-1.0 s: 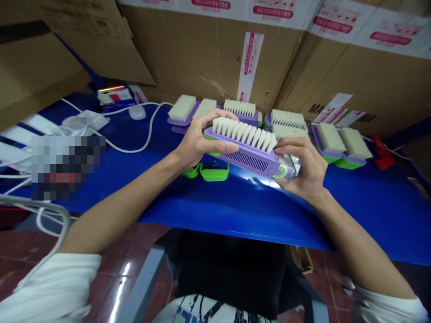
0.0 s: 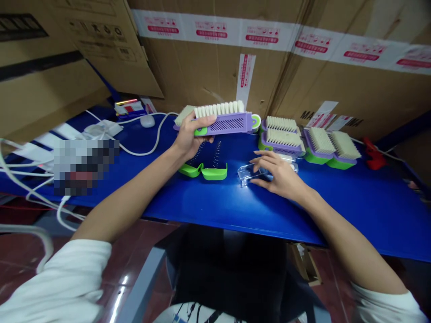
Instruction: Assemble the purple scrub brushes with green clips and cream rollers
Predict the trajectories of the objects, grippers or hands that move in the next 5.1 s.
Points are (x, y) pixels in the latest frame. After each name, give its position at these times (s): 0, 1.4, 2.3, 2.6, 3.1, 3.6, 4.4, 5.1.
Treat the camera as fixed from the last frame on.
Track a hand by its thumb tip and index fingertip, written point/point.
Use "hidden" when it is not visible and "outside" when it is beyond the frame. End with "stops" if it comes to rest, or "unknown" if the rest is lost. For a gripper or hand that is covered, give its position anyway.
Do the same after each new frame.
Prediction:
purple scrub brush: (223, 120) (252, 189) (248, 192) (252, 188) (196, 130) (201, 135) (200, 131) (207, 137)
clear plastic cover: (249, 174) (272, 205) (272, 205) (272, 205) (272, 205) (248, 172) (309, 195) (315, 183)
cream roller with green ends: (256, 121) (267, 169) (259, 172) (275, 156) (259, 160) (251, 165) (308, 186) (314, 176)
green clip with spring: (200, 132) hidden hidden hidden (195, 157) (203, 161) (205, 157) (212, 163)
left hand: (216, 117)/(214, 115) (247, 188)/(249, 165) (246, 189)/(241, 169) (247, 188)/(252, 150) (180, 89)/(195, 91) (190, 97)/(204, 98) (187, 95)/(202, 96) (196, 100)/(210, 102)
right hand: (248, 181)/(256, 173) (248, 188)/(253, 157) (254, 177)/(247, 160) (280, 167)/(277, 138) (254, 162)/(247, 159) (255, 172)/(241, 160) (298, 187)/(300, 173) (304, 176)/(307, 168)

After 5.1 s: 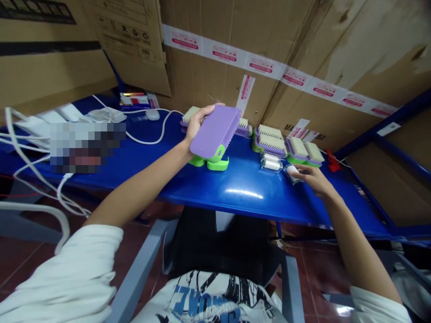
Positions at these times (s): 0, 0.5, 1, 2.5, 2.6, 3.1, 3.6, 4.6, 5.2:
purple scrub brush: (216, 132) (216, 130) (217, 133) (218, 134) (217, 135) (219, 135) (219, 139) (232, 135) (237, 141)
clear plastic cover: (294, 177) (292, 174) (263, 167) (260, 163) (258, 163) (262, 161) stops
cream roller with green ends: (293, 172) (290, 171) (266, 164) (261, 158) (259, 158) (264, 156) stops
green clip with spring: (218, 153) (217, 151) (219, 154) (218, 155) (219, 156) (220, 155) (221, 160) (247, 151) (248, 164)
left hand: (215, 102)/(222, 105) (213, 101)/(221, 104) (214, 105)/(221, 105) (217, 108)/(222, 107) (217, 108)/(222, 105) (215, 108)/(222, 109) (219, 113)/(226, 113) (216, 110)/(214, 123) (234, 120)/(225, 116)
right hand: (286, 171)/(288, 167) (291, 166)/(294, 175) (269, 167)/(267, 160) (264, 169)/(258, 157) (265, 168)/(258, 157) (266, 169)/(264, 151) (269, 166)/(270, 149) (231, 172)/(246, 134) (233, 173)/(252, 153)

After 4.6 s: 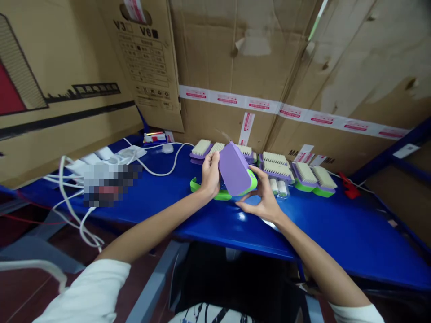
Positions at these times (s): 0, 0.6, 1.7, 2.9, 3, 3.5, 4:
purple scrub brush: (234, 169) (240, 174) (259, 166) (253, 167) (251, 165) (250, 185) (251, 181)
green clip with spring: (250, 183) (251, 196) (288, 162) hidden hidden (275, 200) (274, 198)
left hand: (219, 148)/(218, 157) (235, 157)/(228, 151) (243, 160)/(234, 160) (237, 156)/(226, 162) (235, 156)/(224, 160) (240, 164)/(230, 167) (238, 163)/(229, 167)
right hand: (234, 205)/(247, 167) (236, 205)/(255, 184) (262, 181)/(277, 151) (260, 186)/(272, 154) (263, 182)/(272, 157) (260, 218)/(265, 179) (262, 218)/(272, 181)

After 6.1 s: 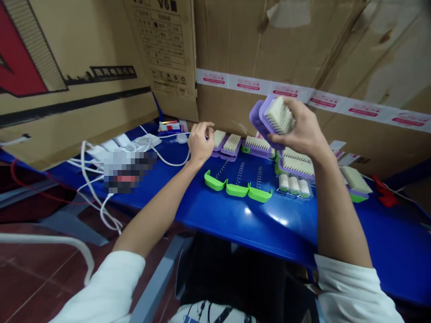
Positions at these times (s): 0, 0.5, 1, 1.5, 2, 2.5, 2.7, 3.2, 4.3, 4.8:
purple scrub brush: (272, 119) (254, 153) stops
purple scrub brush: (257, 146) (257, 146) (257, 146) (257, 146) (257, 141) (257, 140) (264, 134) (265, 131) (291, 177) (339, 153)
green clip with spring: (246, 149) hidden hidden hidden hidden hidden (248, 139) (232, 142) (244, 150) (225, 140)
left hand: (217, 132)/(219, 130) (223, 144)/(213, 137) (225, 145)/(215, 138) (229, 146)/(213, 136) (228, 157)/(214, 136) stops
right hand: (266, 138)/(271, 101) (254, 162)/(251, 143) unknown

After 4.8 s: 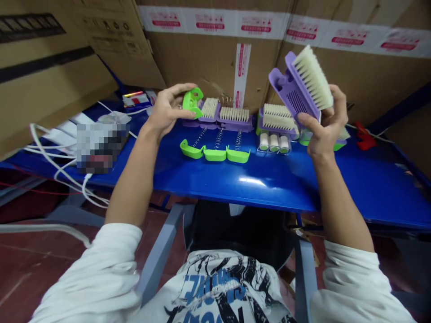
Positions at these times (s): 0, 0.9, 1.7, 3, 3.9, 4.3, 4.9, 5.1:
purple scrub brush: (303, 87) (302, 90) (266, 113) (281, 102) (273, 112) (270, 113) (265, 118) (263, 120)
green clip with spring: (193, 102) (190, 124) (193, 130) (202, 129) (188, 143) (189, 145) (193, 146) (193, 146)
clear plastic cover: hidden hidden (290, 128) (303, 123) (298, 127) (295, 127) (289, 131) (287, 131)
left hand: (203, 115)/(196, 90) (194, 136)/(198, 119) (195, 135)/(198, 121) (212, 137)/(205, 135) (199, 141)/(188, 138) (201, 153)/(194, 136) (198, 152)/(186, 131) (202, 150)/(186, 132)
right hand: (300, 116)/(320, 84) (292, 118)/(316, 93) (265, 136)/(281, 107) (276, 128)/(295, 97) (266, 135)/(282, 106) (266, 136)/(282, 107) (263, 138)/(274, 112) (261, 139)/(272, 113)

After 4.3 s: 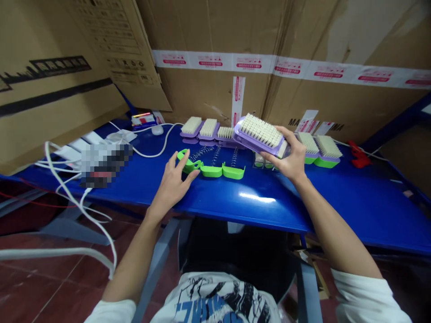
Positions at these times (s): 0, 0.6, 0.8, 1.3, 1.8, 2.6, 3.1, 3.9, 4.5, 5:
purple scrub brush: (260, 136) (256, 141) (254, 142) (236, 153) (220, 134) (205, 121) (208, 124) (222, 140) (253, 164) (237, 177)
clear plastic cover: (283, 149) (278, 152) (276, 152) (266, 162) (262, 151) (256, 172) (261, 173) (256, 193) stops
left hand: (198, 170)/(193, 154) (196, 169)/(185, 150) (200, 167)/(186, 151) (230, 174)/(237, 131) (216, 144)/(215, 118) (198, 127)/(194, 110) (210, 145)/(185, 112) (223, 167)/(207, 127) (239, 168)/(238, 144) (240, 181)/(240, 161)
right hand: (259, 155)/(272, 130) (256, 157)/(266, 134) (255, 158)/(265, 134) (243, 172)/(251, 138) (252, 159)/(262, 130) (262, 176)/(252, 170) (266, 169)/(262, 168) (245, 167)/(255, 131) (264, 160)/(269, 140) (241, 174)/(245, 158)

